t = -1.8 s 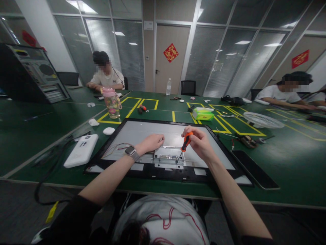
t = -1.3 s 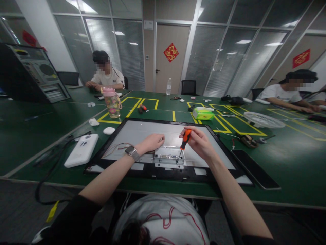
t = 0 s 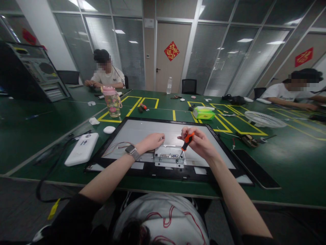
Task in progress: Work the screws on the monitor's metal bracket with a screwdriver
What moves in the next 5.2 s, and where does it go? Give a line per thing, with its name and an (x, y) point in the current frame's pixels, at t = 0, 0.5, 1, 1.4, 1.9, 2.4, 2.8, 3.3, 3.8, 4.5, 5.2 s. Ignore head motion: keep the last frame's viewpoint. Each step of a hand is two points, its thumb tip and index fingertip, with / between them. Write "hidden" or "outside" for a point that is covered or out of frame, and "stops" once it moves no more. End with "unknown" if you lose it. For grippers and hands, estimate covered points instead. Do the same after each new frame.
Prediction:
orange and black screwdriver: (185, 146) (184, 143) (182, 143) (182, 143) (184, 145) (182, 143) (182, 143) (181, 143) (174, 142) (164, 145) (169, 143)
right hand: (193, 136)/(190, 136) (192, 130)/(183, 127) (187, 134)/(182, 128) (185, 135)/(181, 128) (184, 135)/(182, 129) (187, 134)/(180, 127) (185, 135)/(181, 129) (183, 137)/(180, 126) (179, 133)/(181, 126) (166, 142)/(161, 133) (178, 132)/(171, 130)

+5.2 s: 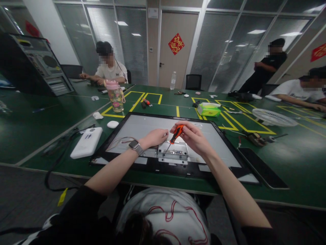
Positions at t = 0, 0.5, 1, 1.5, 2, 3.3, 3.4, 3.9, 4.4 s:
right hand: (183, 128)/(176, 126) (180, 131)/(174, 127) (176, 132)/(173, 126) (178, 133)/(175, 131) (179, 132)/(174, 128) (181, 133)/(177, 130) (182, 129)/(174, 126) stops

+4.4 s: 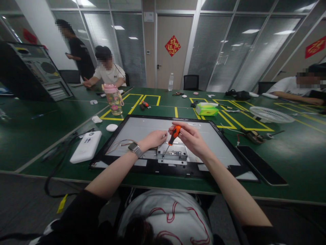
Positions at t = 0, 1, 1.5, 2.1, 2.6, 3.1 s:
orange and black screwdriver: (172, 140) (172, 138) (174, 140) (171, 139) (186, 140) (184, 140)
right hand: (180, 130)/(173, 124) (178, 132)/(174, 123) (177, 133)/(175, 127) (177, 134)/(173, 123) (186, 128)/(186, 121) (181, 131)/(180, 126)

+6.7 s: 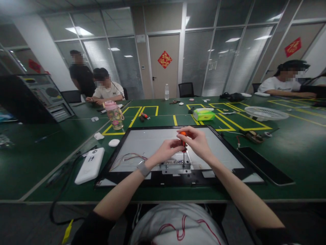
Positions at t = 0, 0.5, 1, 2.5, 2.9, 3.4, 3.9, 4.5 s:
left hand: (186, 148)/(185, 149) (168, 147)/(168, 149) stops
right hand: (178, 136)/(177, 133) (189, 136)/(184, 136) (187, 136)/(182, 135) (188, 139)/(187, 137) (190, 134)/(183, 134) (189, 134)/(179, 130) (187, 133)/(181, 130) (190, 135)/(187, 137)

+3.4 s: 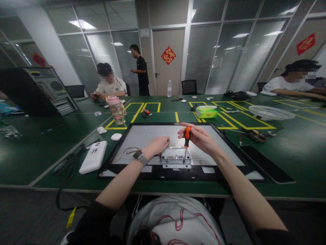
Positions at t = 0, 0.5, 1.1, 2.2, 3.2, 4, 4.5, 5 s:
right hand: (191, 129)/(181, 126) (189, 129)/(183, 125) (192, 130)/(188, 133) (187, 133)/(188, 132) (190, 132)/(189, 133) (190, 129)/(183, 128) (190, 132)/(188, 129) (187, 133)/(188, 132)

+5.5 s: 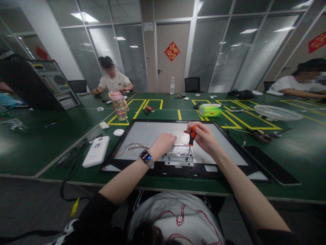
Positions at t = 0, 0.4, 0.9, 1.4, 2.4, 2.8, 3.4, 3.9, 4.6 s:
orange and black screwdriver: (191, 142) (189, 141) (190, 140) (191, 141) (190, 143) (188, 140) (192, 138) (180, 142) (176, 142)
right hand: (194, 128)/(191, 128) (194, 126)/(186, 124) (193, 128)/(187, 123) (193, 128)/(191, 127) (195, 128)/(190, 129) (191, 131)/(184, 128) (188, 130)/(192, 126) (184, 131)/(186, 130) (178, 136)/(175, 132)

